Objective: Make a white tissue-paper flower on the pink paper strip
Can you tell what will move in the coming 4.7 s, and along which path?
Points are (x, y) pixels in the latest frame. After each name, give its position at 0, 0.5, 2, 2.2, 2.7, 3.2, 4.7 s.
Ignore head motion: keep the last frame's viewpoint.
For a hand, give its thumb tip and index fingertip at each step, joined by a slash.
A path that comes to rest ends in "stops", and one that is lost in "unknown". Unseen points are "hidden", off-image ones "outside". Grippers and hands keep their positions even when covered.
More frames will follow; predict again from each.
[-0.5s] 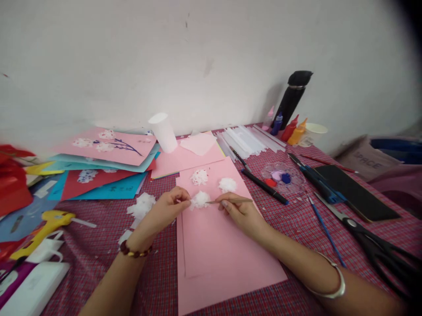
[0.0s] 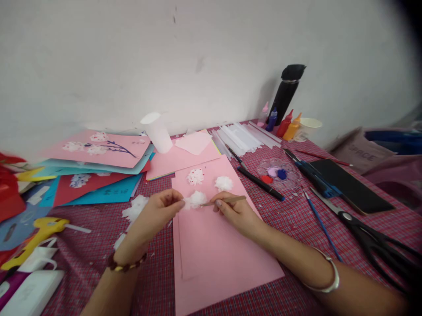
white tissue petal: hidden hidden hidden hidden (129, 215) (106, 236) (198, 205)
left hand: (185, 203)/(183, 205) (190, 208)/(190, 209) (127, 202)/(129, 200) (112, 246)/(117, 244) (134, 227)/(128, 230) (115, 229)/(106, 235) (195, 209)/(199, 204)

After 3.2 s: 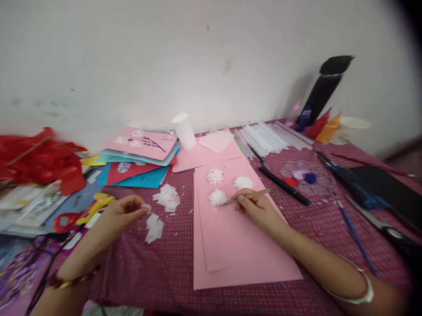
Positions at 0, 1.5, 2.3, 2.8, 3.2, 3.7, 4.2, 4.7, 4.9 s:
wooden craft stick: (245, 197) (242, 203) (232, 209) (251, 194) (250, 195) (254, 203) (248, 196) (251, 194) (252, 197)
white tissue petal: (147, 209) (219, 199) hidden hidden hidden hidden hidden hidden hidden
white tissue petal: hidden hidden hidden hidden hidden (220, 206) (209, 199) (224, 208) (225, 210)
left hand: (154, 205)/(147, 209) (216, 202)/(220, 197) (188, 185)/(191, 185) (151, 229)/(149, 233) unknown
right hand: (237, 197)/(236, 204) (235, 204)/(228, 207) (240, 207)/(232, 211) (250, 187)/(246, 202) (246, 190)/(242, 199) (245, 202)/(238, 205) (240, 196)/(237, 202) (244, 193)/(240, 199) (244, 197)/(239, 204)

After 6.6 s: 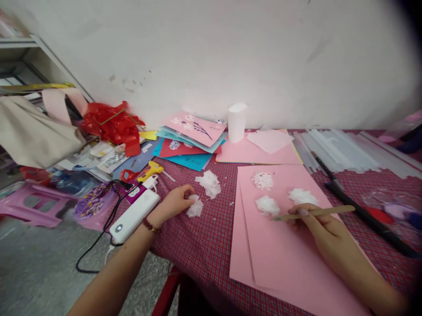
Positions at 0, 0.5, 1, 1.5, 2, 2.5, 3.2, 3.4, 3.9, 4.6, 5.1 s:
wooden craft stick: (314, 213) (318, 212) (310, 216) (310, 213) (301, 210) (317, 209) (320, 208) (317, 208) (324, 212) (310, 212) (317, 217)
small clump of white tissue pieces: (194, 207) (198, 204) (238, 212) (228, 213) (223, 216) (199, 208) stops
white tissue petal: hidden hidden hidden hidden hidden hidden (262, 210) (264, 211) (273, 212) (270, 209) hidden
left hand: (197, 200)/(194, 199) (207, 201)/(210, 187) (240, 209)/(240, 206) (230, 211)/(237, 202) (230, 214)/(232, 217) unknown
right hand: (298, 209)/(292, 217) (301, 206)/(294, 216) (300, 213)/(288, 215) (299, 209)/(288, 212) (296, 207)/(284, 206) (306, 204)/(296, 209) (306, 203)/(297, 208) (304, 204)/(296, 209) (312, 206)/(306, 212) (298, 210)/(289, 215) (306, 211)/(294, 213)

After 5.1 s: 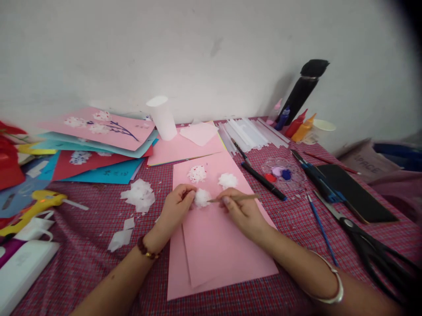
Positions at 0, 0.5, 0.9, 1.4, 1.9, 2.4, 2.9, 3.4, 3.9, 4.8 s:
wooden craft stick: (233, 198) (233, 192) (231, 196) (227, 194) (227, 193) (226, 199) (228, 206) (231, 199) (233, 192) (231, 193)
white tissue petal: (158, 219) (162, 219) (163, 209) (195, 199) (199, 208) (201, 208) hidden hidden hidden hidden
white tissue petal: hidden hidden hidden hidden hidden hidden hidden hidden (191, 208) (199, 201)
left hand: (194, 192)/(197, 190) (154, 233)/(157, 226) (156, 209)/(156, 218) (191, 204)/(187, 208) (196, 207)/(197, 208) (197, 205)/(197, 207) (196, 192)/(193, 200) (114, 207)/(111, 213) (185, 212)/(192, 205) (194, 201)/(195, 203)
right hand: (225, 196)/(218, 201) (224, 191)/(223, 200) (218, 195)/(218, 202) (218, 193)/(215, 197) (220, 192)/(218, 197) (219, 198)/(215, 205) (219, 206)/(211, 210) unknown

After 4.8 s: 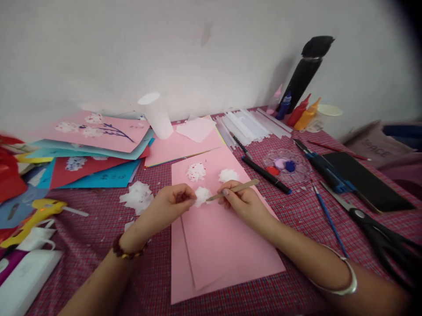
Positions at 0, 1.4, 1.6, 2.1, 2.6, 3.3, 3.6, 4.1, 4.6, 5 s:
wooden craft stick: (233, 190) (225, 213) (242, 188) (239, 188) (235, 192) (228, 197) (232, 194) (231, 203) (229, 219) (216, 210)
white tissue petal: (129, 226) (129, 226) (130, 226) (132, 227) (115, 228) (198, 205) (204, 204) (205, 206) (200, 202) (201, 202)
left hand: (194, 201)/(195, 203) (197, 196)/(200, 195) unknown
right hand: (222, 190)/(219, 196) (221, 212)/(213, 218) (236, 188)/(229, 196) (228, 190)/(226, 197) unknown

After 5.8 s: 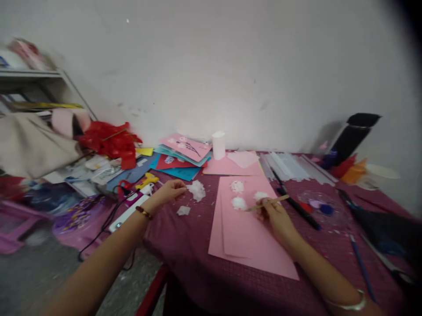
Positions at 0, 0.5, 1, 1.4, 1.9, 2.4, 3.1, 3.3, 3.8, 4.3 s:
wooden craft stick: (268, 203) (262, 204) (263, 200) (261, 201) (263, 200) (264, 201) (265, 209) (264, 211) (269, 204) (262, 205)
small clump of white tissue pieces: (183, 211) (181, 208) (224, 189) (223, 197) (227, 202) (240, 212) (235, 212) (231, 211) (226, 211) (226, 208)
left hand: (188, 192)/(186, 193) (183, 207)/(180, 207) (226, 190)/(219, 194) (230, 190)/(226, 199) (229, 203)/(226, 206) (236, 208)/(236, 211) (236, 209)/(236, 208) (230, 211)/(235, 209) (226, 209)/(227, 210) (225, 206)/(231, 204)
right hand: (264, 199)/(258, 204) (255, 200)/(253, 206) (254, 198)/(254, 203) (255, 198)/(252, 202) (255, 197)/(253, 201) (259, 198)/(256, 201) (257, 207)/(250, 209) (257, 209)/(250, 209) (260, 202)/(257, 208) (254, 204)/(249, 206)

